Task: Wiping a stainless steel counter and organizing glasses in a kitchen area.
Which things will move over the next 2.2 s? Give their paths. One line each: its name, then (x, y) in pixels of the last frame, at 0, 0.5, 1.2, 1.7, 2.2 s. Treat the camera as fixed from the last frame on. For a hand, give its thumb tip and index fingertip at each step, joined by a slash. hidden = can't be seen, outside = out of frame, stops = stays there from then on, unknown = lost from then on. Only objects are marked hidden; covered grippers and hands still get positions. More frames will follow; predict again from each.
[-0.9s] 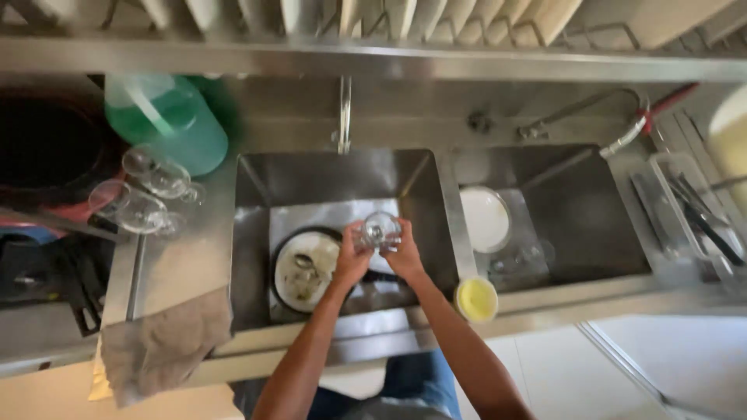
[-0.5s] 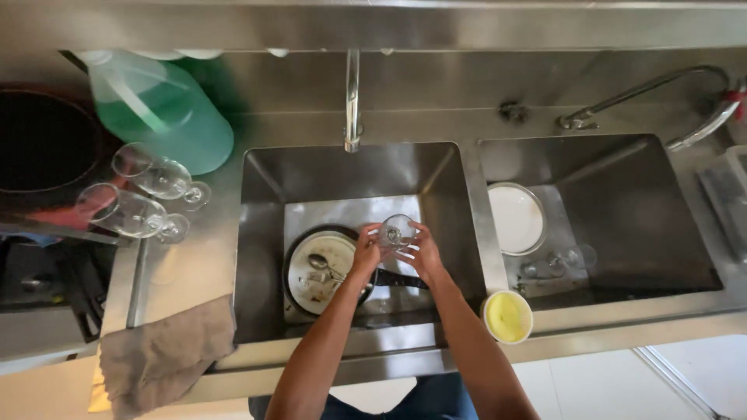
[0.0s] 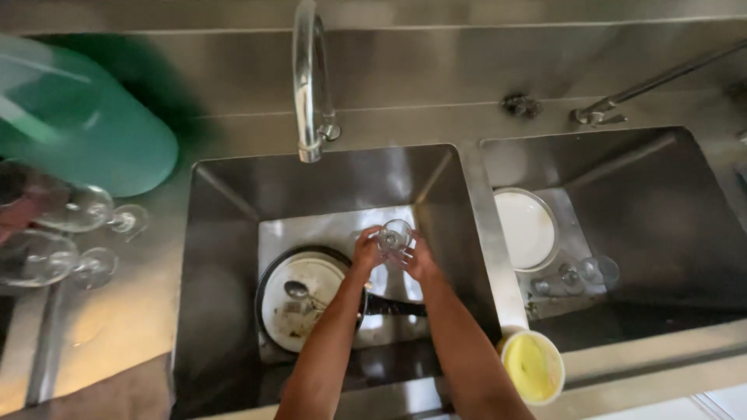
left hand: (381, 236)/(381, 228) (383, 246)/(380, 230) (379, 233)/(382, 225) (373, 226)/(371, 220) (336, 250)/(333, 236)
right hand: (411, 230)/(403, 236) (410, 236)/(403, 237) (411, 231)/(395, 233) (420, 222)/(420, 223) (385, 230)/(386, 215)

